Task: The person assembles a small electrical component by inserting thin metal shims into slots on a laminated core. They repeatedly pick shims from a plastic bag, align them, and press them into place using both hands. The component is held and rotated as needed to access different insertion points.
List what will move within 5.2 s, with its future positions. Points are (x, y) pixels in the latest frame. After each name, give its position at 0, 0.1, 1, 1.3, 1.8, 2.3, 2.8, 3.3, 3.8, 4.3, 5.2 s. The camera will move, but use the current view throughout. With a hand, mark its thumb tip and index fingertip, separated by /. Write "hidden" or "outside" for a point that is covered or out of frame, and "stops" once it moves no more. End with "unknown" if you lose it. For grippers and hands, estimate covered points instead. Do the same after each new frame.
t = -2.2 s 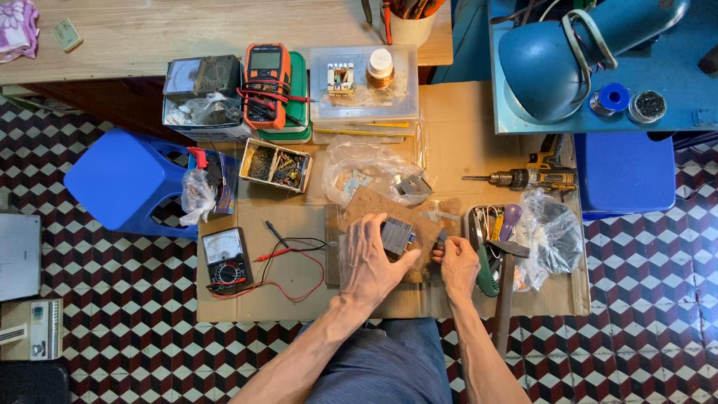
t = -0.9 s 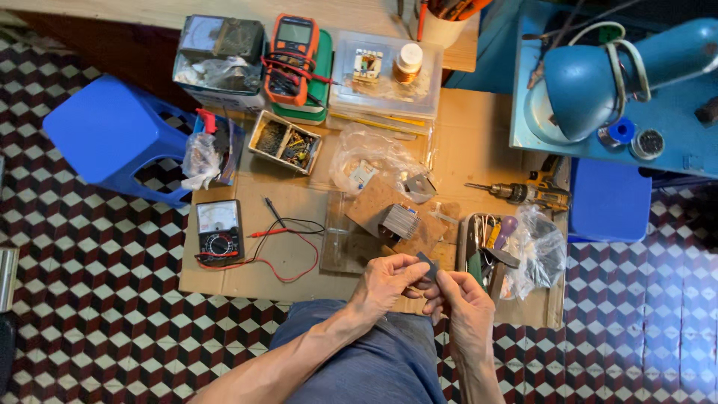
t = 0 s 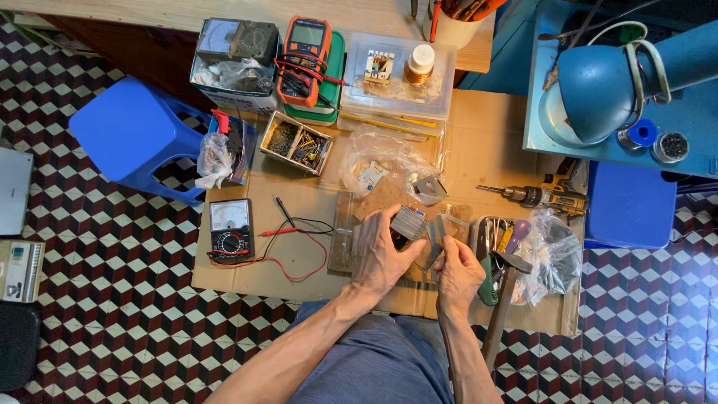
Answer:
thin gray metal shim: (439, 232) (442, 228) (436, 231) (431, 227) (427, 226) (427, 227) (424, 222) stops
left hand: (423, 245)/(398, 205) (417, 242)/(398, 205) (418, 234)/(400, 200) (419, 234)/(401, 200) (416, 233)/(401, 200) (415, 233)/(400, 199) (418, 231)/(403, 199) (419, 229)/(404, 197) (416, 232)/(401, 196) (421, 230)/(402, 195) (413, 230)/(402, 194)
right hand: (449, 238)/(442, 238) (453, 241)/(448, 240) (449, 236)/(453, 236) (436, 232)/(444, 231) (433, 232)/(441, 232) (434, 232)/(442, 233) (421, 226)/(430, 226) (428, 229)/(434, 222) (428, 236)/(433, 228) (424, 227)/(431, 224) (423, 232)/(427, 230)

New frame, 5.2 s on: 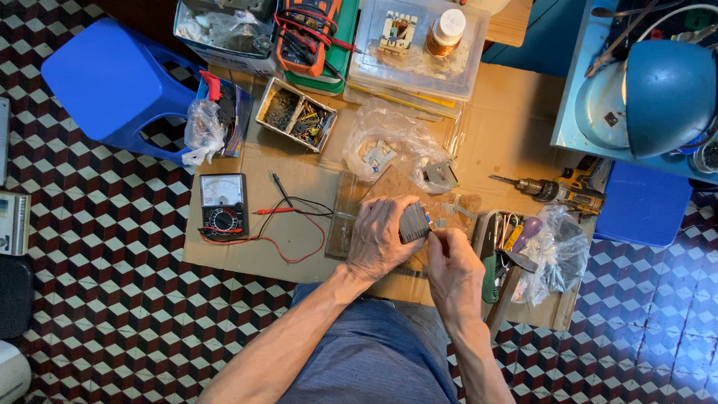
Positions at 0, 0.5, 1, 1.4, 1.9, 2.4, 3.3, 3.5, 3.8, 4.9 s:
thin gray metal shim: (432, 229) (433, 227) (431, 225) (430, 226) (441, 232) (440, 238) (457, 239) (450, 234) (449, 232) (438, 224)
right hand: (432, 240)/(437, 237) (442, 234)/(436, 233) (437, 229)/(430, 235) (437, 229)/(434, 240) (445, 243)/(449, 249) (447, 252)/(447, 255) (472, 252)/(468, 245) (464, 246)/(461, 242) (463, 245)/(459, 241) (438, 232)/(446, 233)

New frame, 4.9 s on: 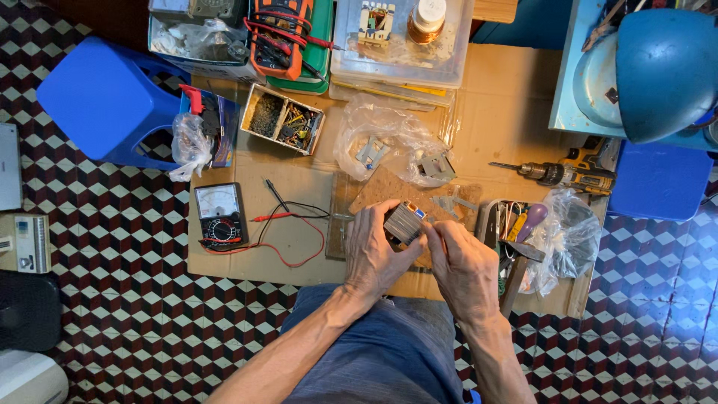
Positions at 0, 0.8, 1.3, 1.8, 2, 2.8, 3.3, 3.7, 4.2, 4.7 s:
thin gray metal shim: (426, 223) (445, 237) (438, 234) (433, 231) (443, 232) (457, 269) (453, 275) (457, 233) (439, 219) (435, 217)
left hand: (424, 241)/(396, 200) (424, 245)/(395, 201) (428, 231)/(398, 201) (423, 228)/(393, 194) (397, 222)/(389, 199) (451, 267)/(451, 262) (438, 277)/(446, 277) (424, 248)/(399, 217) (431, 229)/(401, 193) (430, 228)/(401, 192)
right hand: (427, 232)/(435, 232) (461, 237)/(450, 231) (426, 250)/(439, 222) (445, 246)/(454, 248) (446, 242)/(445, 248) (478, 279)/(466, 271) (465, 297)/(464, 273) (472, 240)/(473, 232) (453, 229)/(456, 222) (444, 226)/(450, 221)

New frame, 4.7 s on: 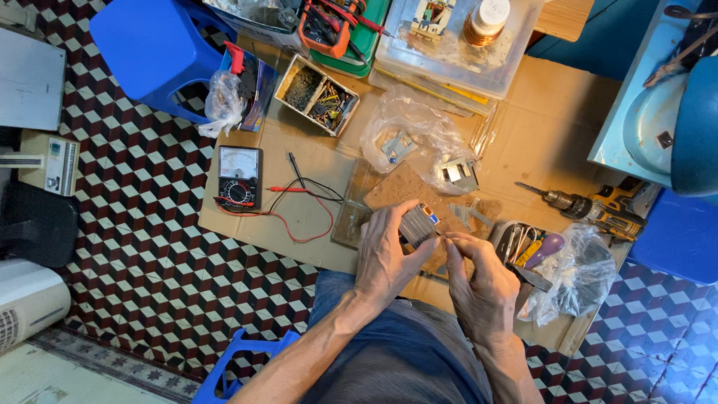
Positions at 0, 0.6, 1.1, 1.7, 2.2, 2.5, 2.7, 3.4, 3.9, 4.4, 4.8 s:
left hand: (435, 243)/(414, 201) (435, 242)/(412, 199) (435, 243)/(413, 199) (436, 239)/(413, 199) (439, 238)/(414, 199) (433, 236)/(413, 197) (435, 236)/(414, 197) (438, 242)/(417, 201) (376, 282)/(334, 233) (373, 276)/(356, 239) (391, 232)/(396, 192)
right hand: (449, 246)/(456, 242) (451, 242)/(458, 238) (447, 242)/(452, 236) (444, 241)/(451, 237) (438, 237)/(446, 233) (438, 236)/(444, 229) (460, 233)/(455, 225) (472, 245)/(460, 247) (456, 249)/(475, 230) (460, 238)/(466, 235) (490, 276)/(492, 270)

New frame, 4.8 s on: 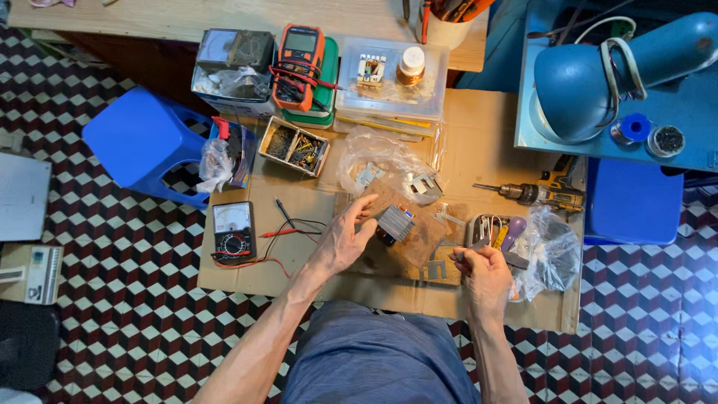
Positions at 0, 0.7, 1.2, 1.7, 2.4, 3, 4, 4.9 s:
small transformer with laminated core: (394, 223) (396, 225) (402, 229) (407, 229) (407, 223) (409, 230) (410, 239) (410, 237)
thin gray metal shim: (458, 259) (421, 225) (427, 237) (448, 231) (437, 215) (477, 245) (424, 232) (407, 226)
left hand: (377, 223)/(374, 191) (411, 240)/(388, 200) (403, 242)/(406, 201) (426, 254)/(390, 207) (405, 219)/(403, 200) (399, 242)/(417, 209) (410, 257)/(398, 219) (410, 253)/(398, 220)
right hand: (469, 250)/(470, 247) (428, 233)/(431, 226) (433, 244)/(439, 238) (441, 233)/(440, 235) (439, 219)/(439, 215) (477, 242)/(472, 233) (427, 234)/(431, 234) (413, 233)/(414, 227)

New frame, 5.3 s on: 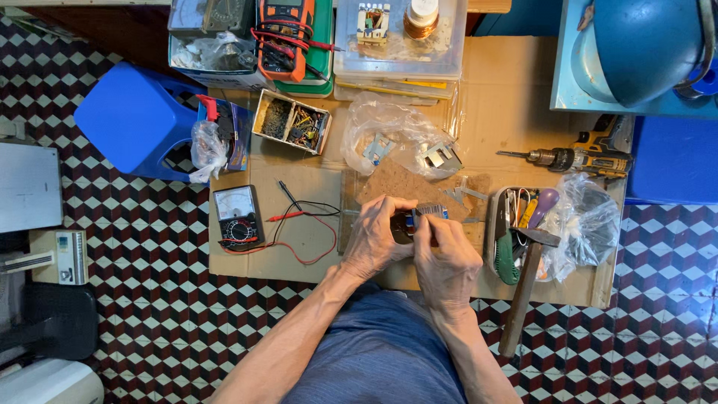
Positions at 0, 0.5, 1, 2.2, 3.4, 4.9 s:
small transformer with laminated core: (424, 220) (404, 220) (412, 219) (413, 221) (429, 227) (424, 217)
left hand: (423, 237)/(409, 205) (417, 239)/(409, 203) (422, 240)/(410, 202) (427, 238)/(410, 204) (429, 251)/(416, 207) (427, 244)/(413, 201)
right hand: (423, 222)/(427, 218) (411, 207)/(423, 216) (416, 208)/(426, 210) (422, 204)/(427, 222) (452, 228)/(466, 227) (435, 224)/(440, 224)

